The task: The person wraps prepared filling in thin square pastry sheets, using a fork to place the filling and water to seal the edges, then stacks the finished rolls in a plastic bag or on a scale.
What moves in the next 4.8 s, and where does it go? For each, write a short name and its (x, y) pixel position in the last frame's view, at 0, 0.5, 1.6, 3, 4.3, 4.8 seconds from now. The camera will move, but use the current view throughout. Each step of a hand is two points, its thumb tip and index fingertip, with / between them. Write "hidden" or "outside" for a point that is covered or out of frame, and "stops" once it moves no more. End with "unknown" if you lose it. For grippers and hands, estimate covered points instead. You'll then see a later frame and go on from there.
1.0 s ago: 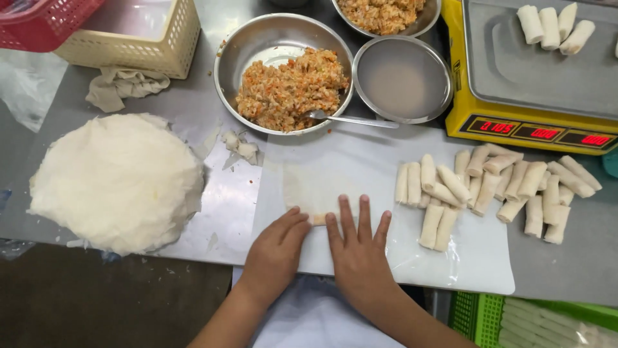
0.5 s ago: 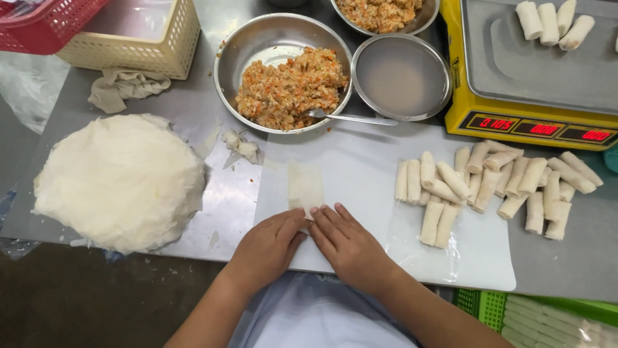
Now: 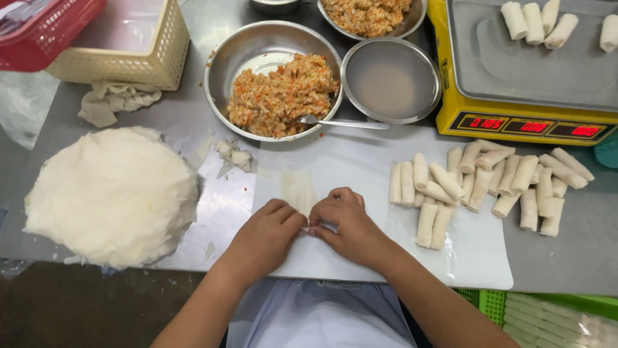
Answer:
spring roll wrapper with filling: (303, 208) (300, 196) (297, 252) (297, 240) (300, 252) (303, 229)
left hand: (300, 231)/(301, 228) (301, 217)/(303, 215) (296, 274)/(294, 265) (282, 231)/(280, 234) (293, 264)/(296, 253) (294, 242)/(298, 233)
right hand: (312, 231)/(313, 230) (316, 203)/(305, 190) (320, 222)/(274, 203) (310, 232)/(307, 231) (314, 283)/(305, 244) (317, 253)/(312, 230)

